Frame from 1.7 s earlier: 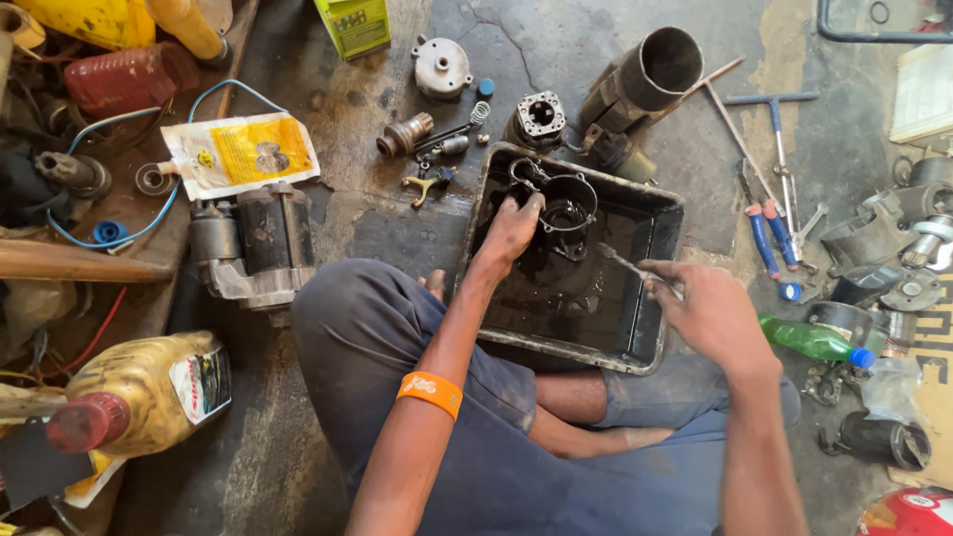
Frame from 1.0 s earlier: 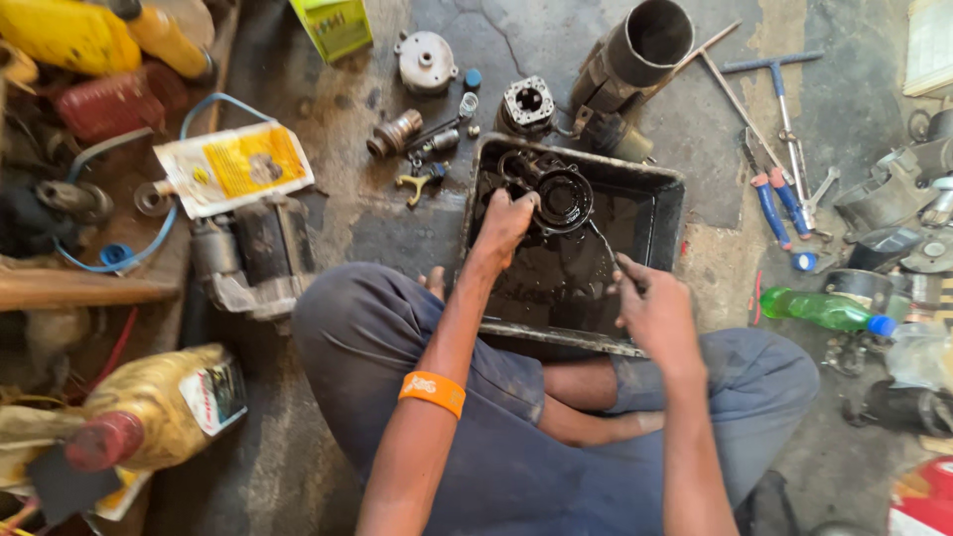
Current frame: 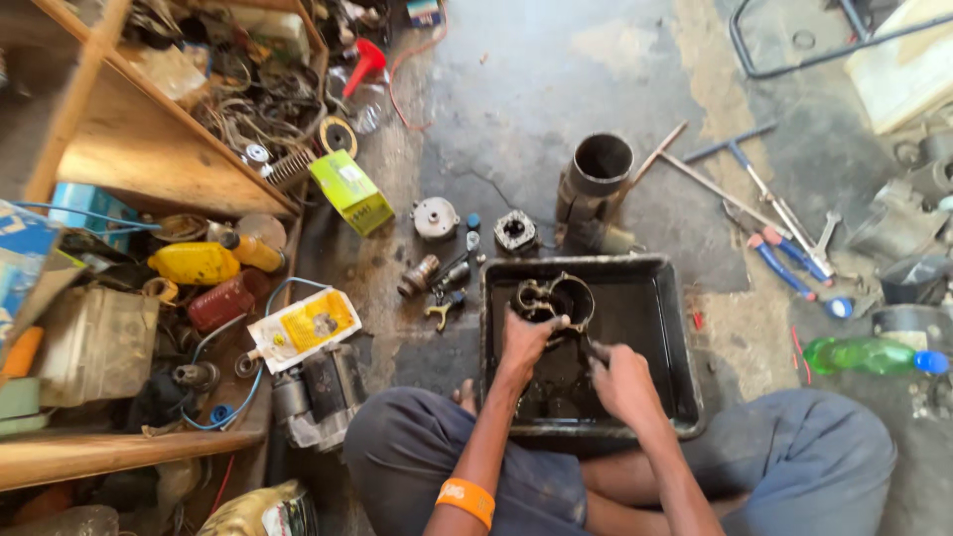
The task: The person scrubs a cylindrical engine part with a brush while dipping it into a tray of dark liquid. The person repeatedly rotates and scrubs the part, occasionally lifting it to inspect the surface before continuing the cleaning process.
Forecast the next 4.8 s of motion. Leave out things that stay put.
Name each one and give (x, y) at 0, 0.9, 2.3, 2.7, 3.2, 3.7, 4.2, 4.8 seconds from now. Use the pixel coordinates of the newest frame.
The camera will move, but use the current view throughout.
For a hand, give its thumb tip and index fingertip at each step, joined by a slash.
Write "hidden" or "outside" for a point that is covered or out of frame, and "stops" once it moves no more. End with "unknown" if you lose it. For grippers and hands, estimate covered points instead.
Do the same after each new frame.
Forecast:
dark cylindrical engine housing: (557, 307) (545, 316) (553, 323) (557, 323) (560, 321) (558, 326) (555, 312) (556, 318)
small cleaning brush: (590, 348) (611, 354) (617, 338) (604, 358) (606, 350) (600, 355) (592, 351) (617, 354)
left hand: (567, 323)/(531, 299) (546, 309)/(526, 332) (549, 313)/(525, 340) (557, 322)/(548, 342) (559, 327)/(545, 340) (561, 326)/(554, 338) (557, 315)/(546, 333) (551, 313)/(534, 334)
right hand: (596, 362)/(597, 348) (620, 371)/(616, 350) (616, 357)/(618, 336) (596, 363)/(596, 340) (598, 362)/(601, 339) (592, 365)/(595, 343) (589, 375)/(595, 349) (625, 368)/(621, 346)

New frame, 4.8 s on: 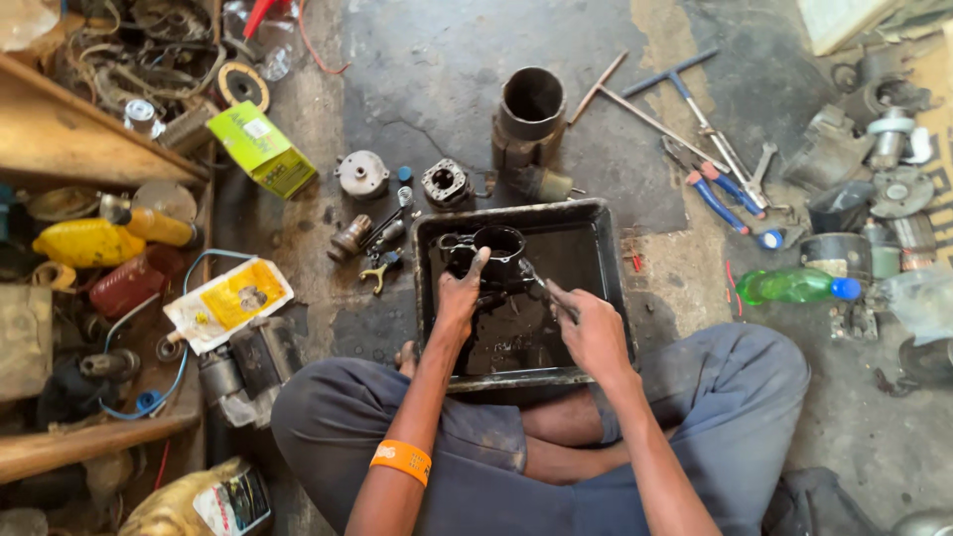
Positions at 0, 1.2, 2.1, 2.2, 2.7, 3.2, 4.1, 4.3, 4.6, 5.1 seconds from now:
dark cylindrical engine housing: (493, 256) (498, 286) (505, 291) (502, 290) (504, 297) (507, 290) (513, 283) (510, 282) (516, 292) (512, 286)
small cleaning brush: (548, 292) (535, 291) (517, 333) (527, 337) (536, 332) (546, 331) (530, 324) (526, 322) (546, 320) (552, 309)
left hand: (486, 251)/(472, 274) (483, 251)/(483, 281) (502, 257)/(478, 275) (503, 260)/(478, 276) (511, 266)/(481, 278) (512, 262)/(483, 280) (512, 258)/(485, 281) (512, 260)/(486, 280) (509, 258)/(485, 280) (493, 250)/(483, 278)
right hand: (556, 305)/(552, 283) (541, 308)/(523, 292) (545, 343)/(523, 324) (550, 348)/(528, 328) (555, 344)/(530, 326) (556, 342)/(541, 323) (555, 330)/(539, 320) (553, 335)/(530, 312) (558, 327)/(541, 306) (572, 329)/(556, 307)

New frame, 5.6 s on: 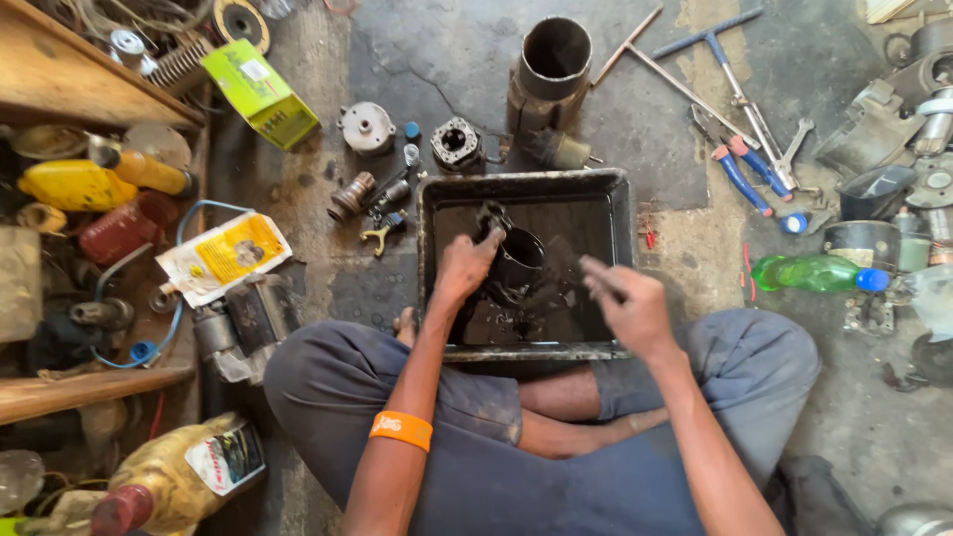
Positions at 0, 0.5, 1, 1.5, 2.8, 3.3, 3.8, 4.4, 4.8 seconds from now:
dark cylindrical engine housing: (512, 253) (511, 224) (536, 243) (529, 235) (530, 235) (514, 232) (525, 235) (516, 225) (503, 238)
small cleaning brush: (593, 274) (588, 264) (587, 267) (563, 295) (563, 278) (583, 297) (569, 284) (524, 274) (512, 289)
left hand: (501, 230)/(472, 247) (530, 250)/(486, 210) (532, 268)/(510, 209) (514, 224)/(502, 216) (524, 221)/(513, 210) (533, 264)/(502, 205) (512, 204)/(506, 208) (504, 203)/(495, 206) (489, 215)/(471, 207)
right hand: (587, 287)/(580, 264) (590, 276)/(591, 255) (588, 283)/(589, 260) (574, 300)/(566, 289) (578, 298)/(574, 277) (594, 321)/(593, 300) (577, 304)/(562, 279) (529, 283)/(517, 262) (521, 295)/(514, 274)

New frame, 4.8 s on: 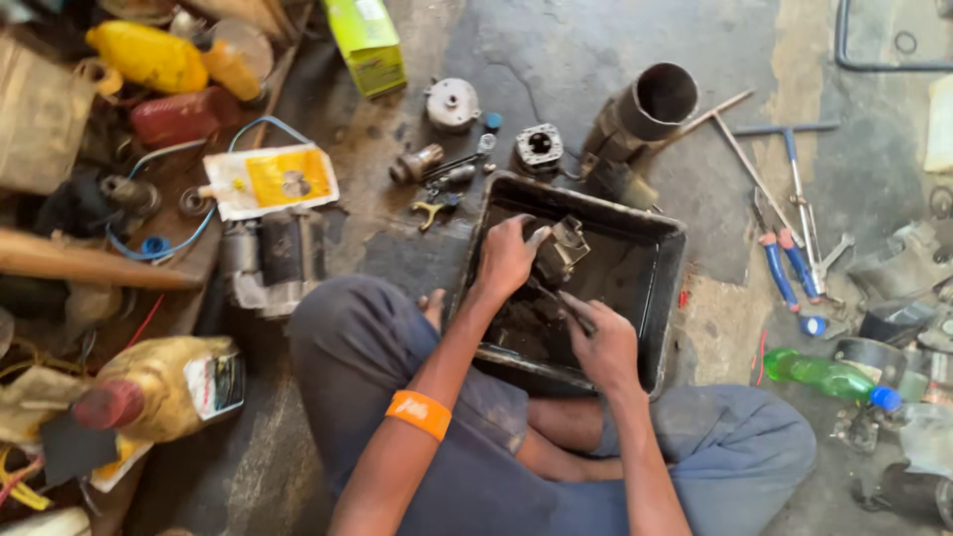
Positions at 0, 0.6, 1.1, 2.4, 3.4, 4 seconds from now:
dark cylindrical engine housing: (554, 250) (567, 271) (566, 254) (534, 227) (536, 243) (532, 243)
small cleaning brush: (557, 301) (588, 314) (595, 331) (580, 272) (586, 270) (597, 292)
left hand: (550, 224)/(532, 211) (532, 270)/(586, 233) (544, 251)/(568, 215) (530, 198)/(493, 187) (538, 205)/(520, 203) (546, 211)/(507, 199)
right hand: (565, 310)/(563, 287) (589, 326)/(589, 307) (604, 341)/(597, 320) (590, 291)/(585, 274) (592, 278)/(592, 269) (612, 315)/(605, 301)

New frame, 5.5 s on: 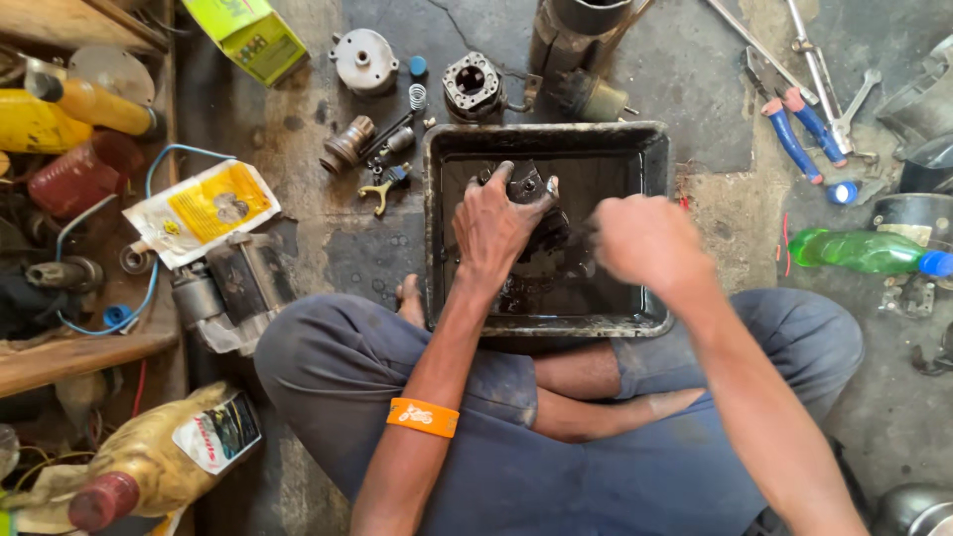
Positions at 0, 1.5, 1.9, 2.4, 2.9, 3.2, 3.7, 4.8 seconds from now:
dark cylindrical engine housing: (533, 211) (555, 184) (560, 178) (555, 175) (548, 173) (549, 171) (532, 160) (565, 172)
small cleaning brush: (591, 238) (620, 240) (617, 239) (610, 249) (582, 224) (582, 216) (584, 221) (582, 239)
left hand: (558, 186)/(506, 160) (512, 175)/(521, 188) (522, 185)/(529, 178) (519, 181)/(526, 171) (513, 175)/(528, 168) (512, 174)/(525, 172) (499, 172)/(509, 160) (549, 179)/(551, 131)
right hand: (601, 244)/(607, 241) (637, 271)/(627, 242) (625, 264)/(618, 235) (615, 265)/(610, 239) (583, 257)/(591, 222) (578, 253)/(588, 218) (588, 254)/(591, 224) (590, 233)/(576, 223)

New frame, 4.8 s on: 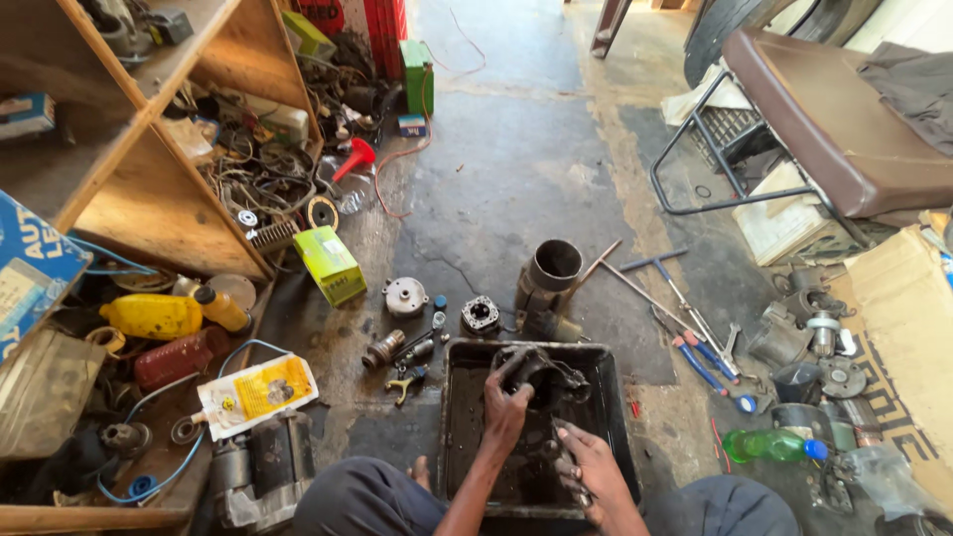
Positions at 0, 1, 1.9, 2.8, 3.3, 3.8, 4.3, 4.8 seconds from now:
dark cylindrical engine housing: (539, 381) (550, 380) (519, 379) (527, 385) (528, 387) (522, 387) (527, 386) (525, 396)
small cleaning brush: (558, 436) (547, 438) (581, 425) (551, 401) (546, 407) (533, 412) (546, 409) (562, 419)
left hand: (528, 385)/(526, 354) (536, 385)/(542, 354) (480, 361)/(498, 364) (489, 363)/(504, 388) (484, 371)/(505, 375) (485, 369)/(505, 369) (491, 370)/(503, 374) (498, 370)/(502, 381)
right hand: (563, 430)/(552, 424) (547, 437)/(541, 441) (589, 449)/(583, 425) (572, 431)/(559, 408) (542, 431)/(540, 405) (541, 428)/(543, 400) (540, 435)/(542, 411) (572, 445)/(566, 421)

